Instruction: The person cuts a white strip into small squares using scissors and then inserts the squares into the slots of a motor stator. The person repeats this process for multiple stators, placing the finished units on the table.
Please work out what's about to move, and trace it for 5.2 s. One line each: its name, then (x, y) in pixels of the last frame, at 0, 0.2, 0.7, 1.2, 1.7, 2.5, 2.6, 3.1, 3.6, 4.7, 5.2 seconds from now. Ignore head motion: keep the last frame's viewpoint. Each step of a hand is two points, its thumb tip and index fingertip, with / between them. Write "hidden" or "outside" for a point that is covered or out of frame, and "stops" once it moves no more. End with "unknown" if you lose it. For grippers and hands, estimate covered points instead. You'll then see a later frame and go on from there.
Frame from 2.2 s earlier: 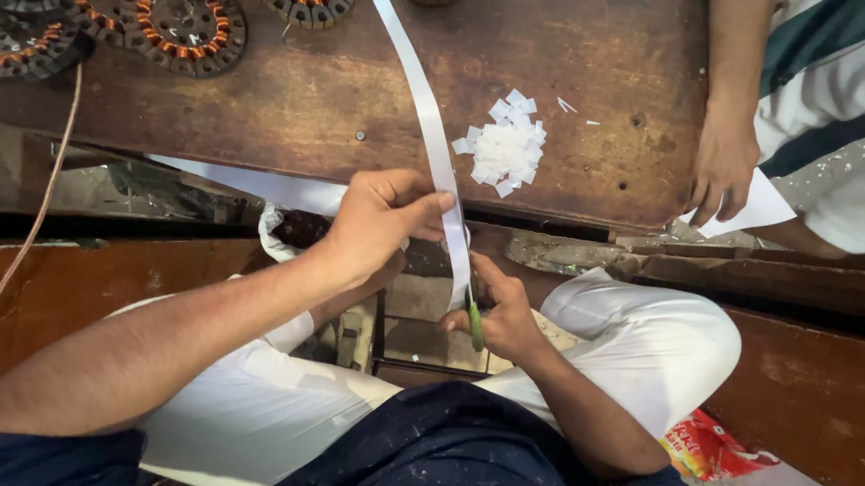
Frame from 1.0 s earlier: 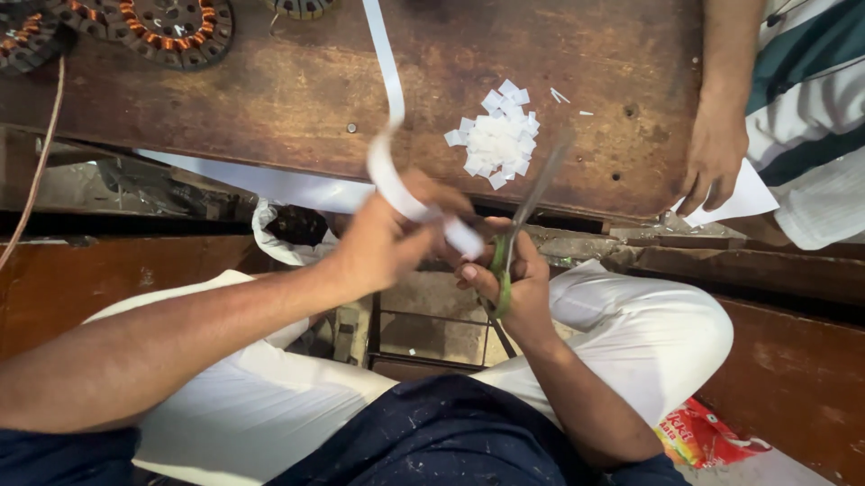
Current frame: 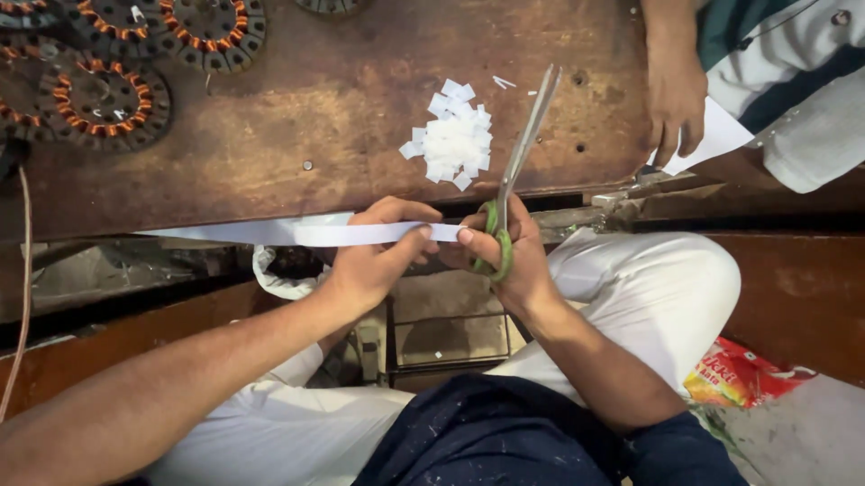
green-handled scissors: (508, 185) (506, 185) (449, 230) (445, 224) (451, 223) (444, 220) (444, 220) (441, 227) stops
long white strip: (365, 235) (377, 222) (336, 199) (348, 195) (343, 194) (347, 195) (347, 194) (348, 192) (346, 188) (343, 183) (340, 183)
left hand: (425, 230)/(434, 219) (434, 219)/(444, 206) (429, 183)/(433, 170) (430, 183)/(433, 171) (416, 177)/(426, 163) (426, 179)/(427, 166) (424, 178)/(426, 167) (423, 181)/(427, 168) (424, 176)/(428, 163) stops
right hand: (462, 232)/(475, 186) (464, 234)/(480, 189) (432, 306)/(430, 239) (428, 291)/(428, 229) (430, 289)/(432, 232) (423, 284)/(423, 224) (424, 282)/(423, 226) (421, 288)/(421, 231) (424, 282)/(423, 227) stops

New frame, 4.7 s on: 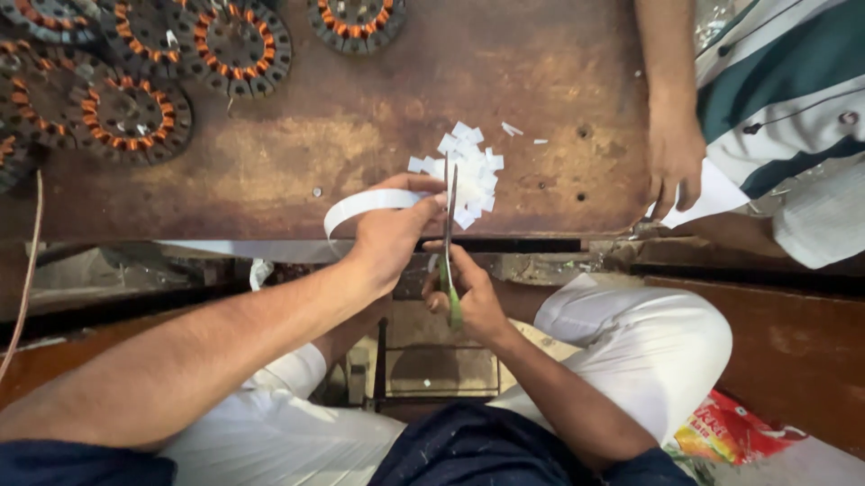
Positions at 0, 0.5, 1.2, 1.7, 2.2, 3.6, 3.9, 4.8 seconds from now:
long white strip: (362, 201) (360, 202) (359, 206) (357, 202) (356, 204) (351, 203) (343, 204) (323, 207)

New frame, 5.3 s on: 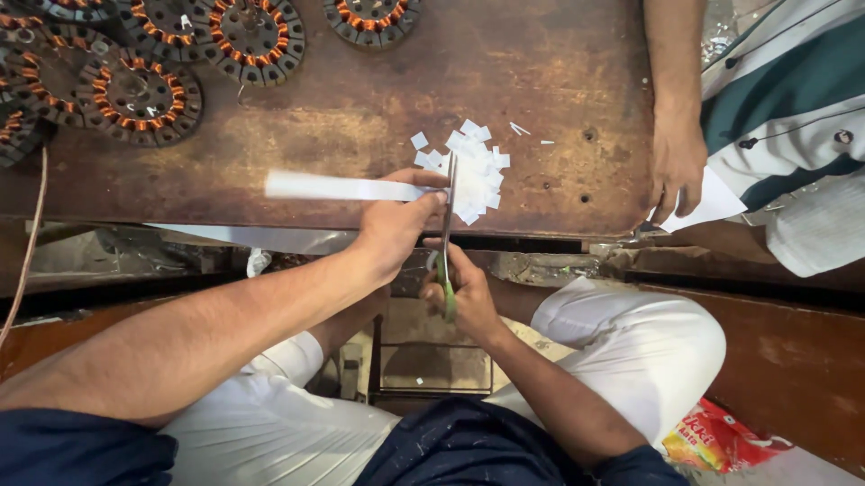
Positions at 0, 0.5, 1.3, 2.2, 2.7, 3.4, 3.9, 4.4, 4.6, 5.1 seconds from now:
green-handled scissors: (446, 236) (448, 240) (458, 234) (448, 241) (443, 243) (454, 245) (456, 243) (456, 242) (460, 244) (493, 282)
long white strip: (351, 189) (336, 188) (346, 183) (350, 191) (352, 194) (397, 199) (407, 197) (409, 199) (385, 181) (432, 224)
left hand: (438, 196)/(444, 184) (442, 201)/(445, 191) (439, 202)/(445, 191) (436, 192)/(444, 182) (432, 192)/(440, 182) (441, 197)/(451, 187) (440, 196)/(451, 186) (437, 195)/(448, 184) (434, 182)/(441, 169) (458, 231)/(472, 226)
right hand: (424, 291)/(428, 244) (422, 290)/(428, 246) (443, 283)/(437, 235) (426, 291)/(429, 249) (427, 294)/(428, 250) (428, 295)/(433, 246) (429, 293)/(435, 246) (429, 293)/(436, 248) (433, 290)/(444, 243) (442, 316)/(474, 263)

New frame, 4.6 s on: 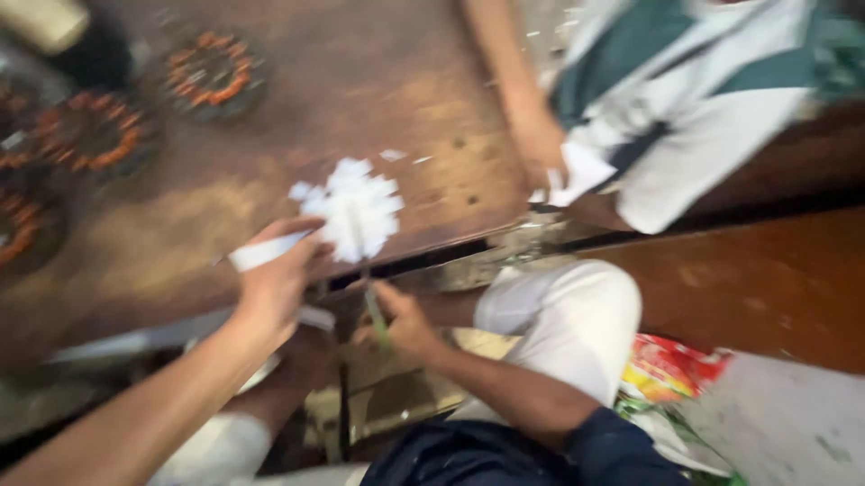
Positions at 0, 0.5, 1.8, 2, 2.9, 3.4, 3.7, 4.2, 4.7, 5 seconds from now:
green-handled scissors: (369, 283) (408, 310) (384, 279) (385, 280) (373, 287) stops
long white strip: (270, 250) (334, 274) (317, 233) (321, 246) (311, 249) (310, 245) (321, 246) (323, 245) (326, 245) (343, 244)
left hand: (320, 236)/(324, 221) (362, 272)/(375, 264) (356, 230)/(362, 218) (358, 238)/(364, 226) (349, 240)/(351, 227) (338, 236)/(346, 222) (352, 240)/(355, 228) (345, 238)/(352, 225) (344, 237)/(353, 222) (358, 240)/(361, 228)
right hand: (355, 336)/(354, 288) (369, 359)/(383, 299) (370, 343)/(366, 287) (372, 341)/(365, 286) (359, 349)/(356, 288) (364, 341)/(360, 289) stops

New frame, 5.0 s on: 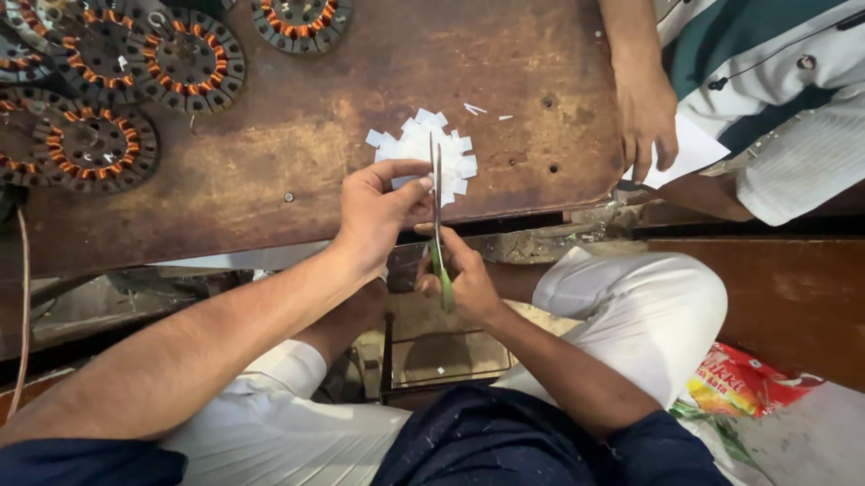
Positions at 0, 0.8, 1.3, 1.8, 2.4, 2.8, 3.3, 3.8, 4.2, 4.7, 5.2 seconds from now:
green-handled scissors: (437, 228) (434, 224) (455, 227) (457, 222) (464, 212) (467, 206) (473, 214) (535, 179) (541, 119) stops
long white strip: (408, 182) (417, 176) (411, 156) (426, 157) (456, 172) (458, 167) hidden hidden hidden hidden hidden
left hand: (424, 180)/(429, 168) (421, 179)/(426, 165) (415, 164)/(423, 142) (425, 164)/(433, 146) (452, 171)/(460, 160) (452, 172)/(462, 156) (436, 163)/(452, 145) (434, 157)/(447, 137) (401, 155)/(410, 140) (379, 156)/(382, 144) (365, 152)/(367, 139)
right hand: (414, 284)/(418, 228) (414, 283)/(418, 234) (425, 282)/(435, 238) (425, 283)/(439, 228) (425, 264)/(456, 201) (435, 260)/(456, 205) (439, 271)/(459, 212) (486, 229)/(525, 163) (520, 177)/(528, 145) (459, 186)/(470, 134) (467, 178)/(488, 112)

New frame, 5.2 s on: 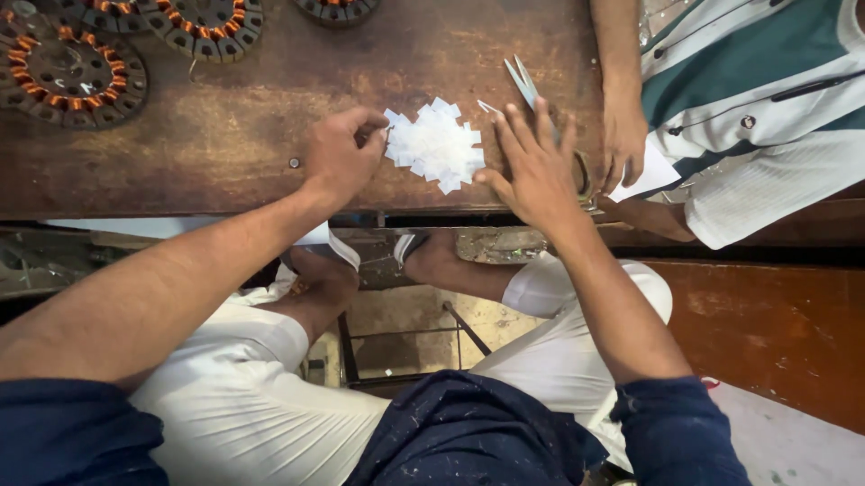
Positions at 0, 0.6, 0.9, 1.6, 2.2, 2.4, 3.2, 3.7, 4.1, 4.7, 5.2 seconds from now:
left hand: (379, 133)/(382, 121) (377, 131)/(381, 118) (377, 131)/(380, 118) (375, 133)/(377, 123) (368, 133)/(378, 116) (355, 133)/(366, 112) (367, 133)/(372, 114) (366, 119)/(366, 108) (377, 116)/(371, 100) (349, 134)/(349, 129) (351, 133)/(352, 130)
right hand: (473, 175)/(499, 117) (512, 178)/(538, 119) (488, 203)/(508, 143) (490, 216)/(491, 190) (435, 297)/(420, 280) (442, 231)/(433, 201) (421, 143)/(418, 119) (474, 92)/(478, 83) (481, 87)/(485, 72) (461, 157)/(468, 104) (444, 170)/(431, 136)

